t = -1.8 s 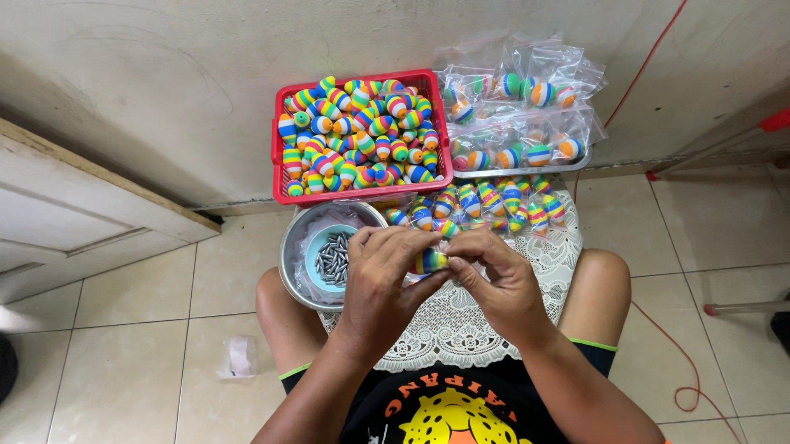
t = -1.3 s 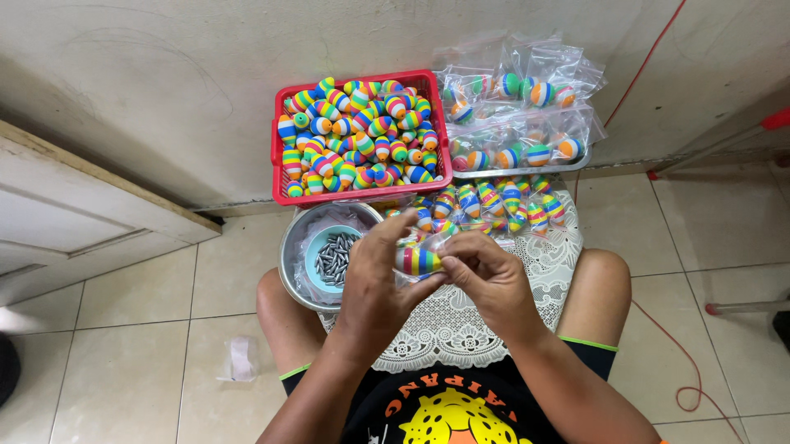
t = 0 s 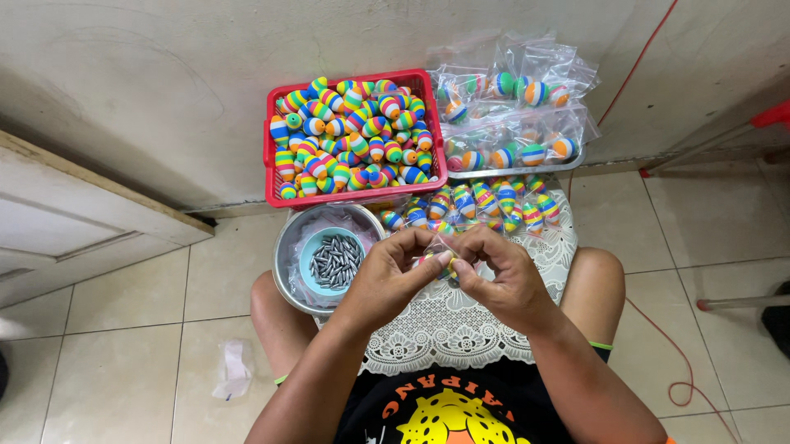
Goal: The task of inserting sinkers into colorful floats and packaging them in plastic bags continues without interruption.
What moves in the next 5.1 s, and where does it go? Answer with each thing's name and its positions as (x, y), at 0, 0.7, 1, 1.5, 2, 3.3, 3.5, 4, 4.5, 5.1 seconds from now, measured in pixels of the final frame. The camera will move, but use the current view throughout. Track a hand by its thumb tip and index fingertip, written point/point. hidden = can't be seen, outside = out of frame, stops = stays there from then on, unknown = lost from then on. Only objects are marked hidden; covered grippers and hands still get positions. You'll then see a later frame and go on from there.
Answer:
bagged rainbow-striped float: (433, 260) (433, 252) (434, 251) (429, 259) (430, 258) (434, 330) (436, 330) (501, 266) (444, 211) (425, 207)
left hand: (450, 259)/(453, 249) (433, 236)/(438, 243) (433, 237)/(436, 238) (443, 245)/(444, 245) (442, 247)/(441, 248) (432, 325)/(431, 327) (444, 332)/(442, 310) (451, 319)/(448, 300) (448, 310)/(445, 289) (448, 313)/(448, 295)
right hand: (457, 262)/(460, 266) (445, 254)/(441, 249) (445, 254)/(444, 250) (446, 256)/(445, 253) (447, 256)/(447, 256) (426, 336)/(433, 334) (449, 336)/(451, 336) (519, 275)/(521, 270) (456, 227)/(456, 224) (443, 236)/(445, 224)

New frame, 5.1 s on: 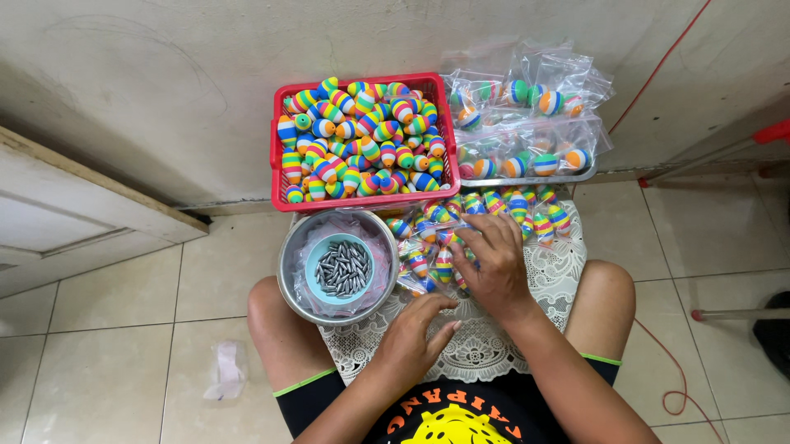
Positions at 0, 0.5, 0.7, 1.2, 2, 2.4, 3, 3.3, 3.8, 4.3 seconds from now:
bagged orange-tipped striped float: hidden hidden (429, 119) (414, 84) (421, 219) (427, 241) (429, 252) (427, 276) stops
left hand: (459, 324)/(458, 305) (458, 347)/(461, 330) (451, 355)/(453, 340) (444, 356)/(451, 343) (437, 228)/(430, 203) (443, 253)/(438, 231) (445, 260)/(446, 236) (441, 285)/(439, 262) stops
right hand: (454, 244)/(457, 232) (457, 181)/(458, 175) (428, 124)/(426, 108) (429, 80)/(432, 87) (458, 209)/(454, 209) (457, 237)/(453, 234) (460, 254)/(457, 254) (456, 281)/(451, 281) stops

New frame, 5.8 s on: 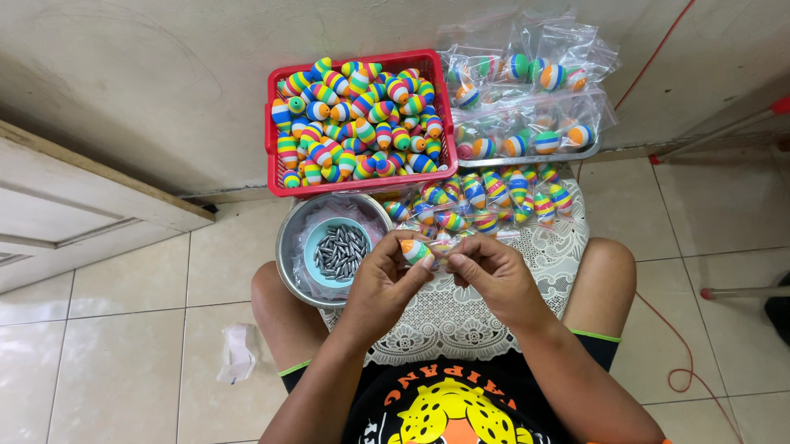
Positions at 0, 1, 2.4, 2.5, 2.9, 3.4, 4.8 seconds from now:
bagged orange-tipped striped float: (420, 253) (525, 247) (409, 223) (404, 230) (410, 207) stops
left hand: (432, 261)/(432, 241) (452, 321)/(452, 296) (439, 322)/(441, 302) (437, 321)/(440, 301) (438, 290)/(428, 250) (416, 243)/(401, 213) (415, 300)/(403, 255)
right hand: (453, 257)/(448, 261) (534, 259)/(535, 258) (417, 222)/(421, 216) (415, 225)/(420, 221) (427, 209)/(430, 211) (412, 221)/(412, 219) (428, 297)/(416, 277)

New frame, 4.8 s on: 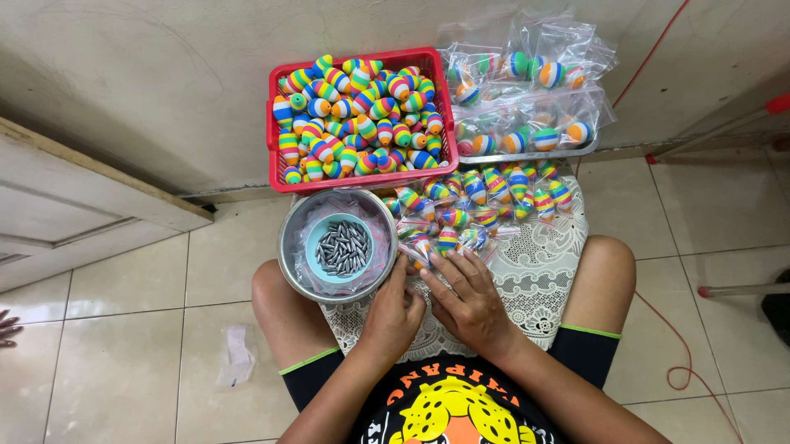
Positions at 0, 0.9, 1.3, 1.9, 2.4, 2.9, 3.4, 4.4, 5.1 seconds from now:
small clear zip bag: hidden hidden hidden hidden hidden hidden (336, 211) (382, 237) (406, 270)
left hand: (417, 296)/(405, 252) (430, 308)/(408, 261) (428, 318)/(418, 284) (415, 302)/(417, 300) (307, 246)/(304, 247) (319, 213)/(323, 215) (334, 210)/(332, 208) (372, 229)/(377, 225) (401, 254)/(403, 254)
right hand: (431, 293)/(418, 272) (420, 289)/(413, 262) (423, 296)/(417, 276) (439, 289)/(434, 272) (451, 288)/(446, 276) (447, 291)/(446, 277) (446, 290)/(444, 277) (450, 274)/(444, 257) (409, 258)/(410, 262)

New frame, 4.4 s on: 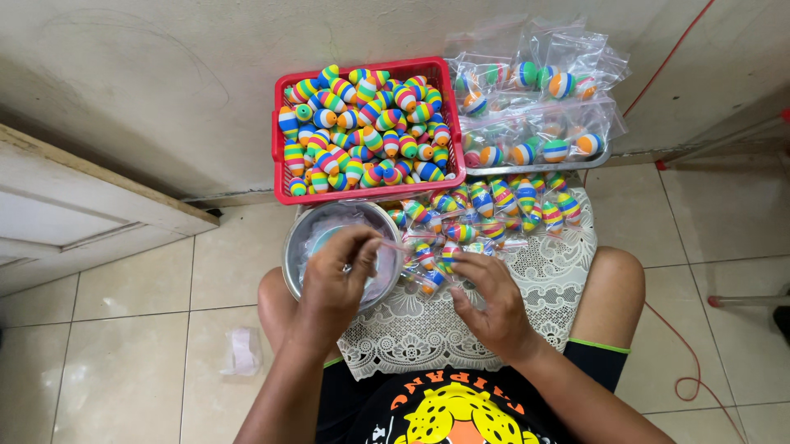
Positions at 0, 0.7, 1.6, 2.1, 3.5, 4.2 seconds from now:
small clear zip bag: (388, 252) (412, 285) (428, 257) (424, 273) (432, 273) (428, 283)
left hand: (378, 243)/(382, 239) (407, 268)/(409, 268) (406, 263)/(413, 262) (405, 271)/(411, 267) (444, 285)/(441, 252) (449, 295)/(441, 252)
right hand: (457, 288)/(450, 270) (415, 273)/(416, 277) (456, 243)/(454, 245) (442, 270)/(438, 264) (471, 259)/(453, 260) (441, 279)/(429, 267)

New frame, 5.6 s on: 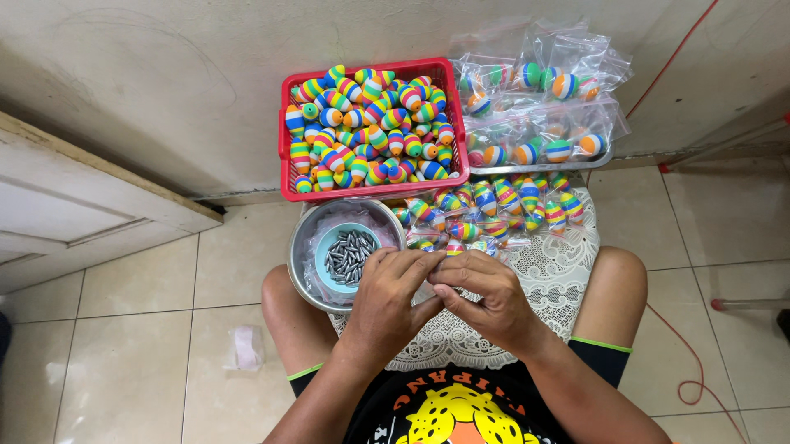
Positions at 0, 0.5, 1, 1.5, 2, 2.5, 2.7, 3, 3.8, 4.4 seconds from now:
small clear zip bag: (427, 284) (422, 282) (415, 274) (395, 259) (389, 263) (386, 263) (388, 262) (396, 255) (410, 264) (416, 266)
rainbow-striped float with a yellow-green tip: (410, 96) (410, 96) (410, 96) (410, 96) (410, 96) (414, 86) (426, 97) (454, 164) (436, 247) (429, 257)
left hand: (449, 289)/(446, 252) (440, 282)/(433, 249) (429, 275)/(424, 253) (415, 272)/(400, 238) (408, 273)/(394, 238) (408, 274)/(384, 233) (408, 273)/(389, 236) (419, 263)/(395, 224) (437, 265)/(423, 228) (442, 267)/(434, 230)
right hand: (435, 283)/(424, 281) (428, 284)/(416, 277) (434, 274)/(419, 274) (435, 216)/(429, 211) (408, 102)/(414, 84) (410, 92)/(412, 66) (425, 106)/(419, 63) (452, 174)/(460, 145) (449, 253)/(457, 232) (431, 264)/(442, 242)

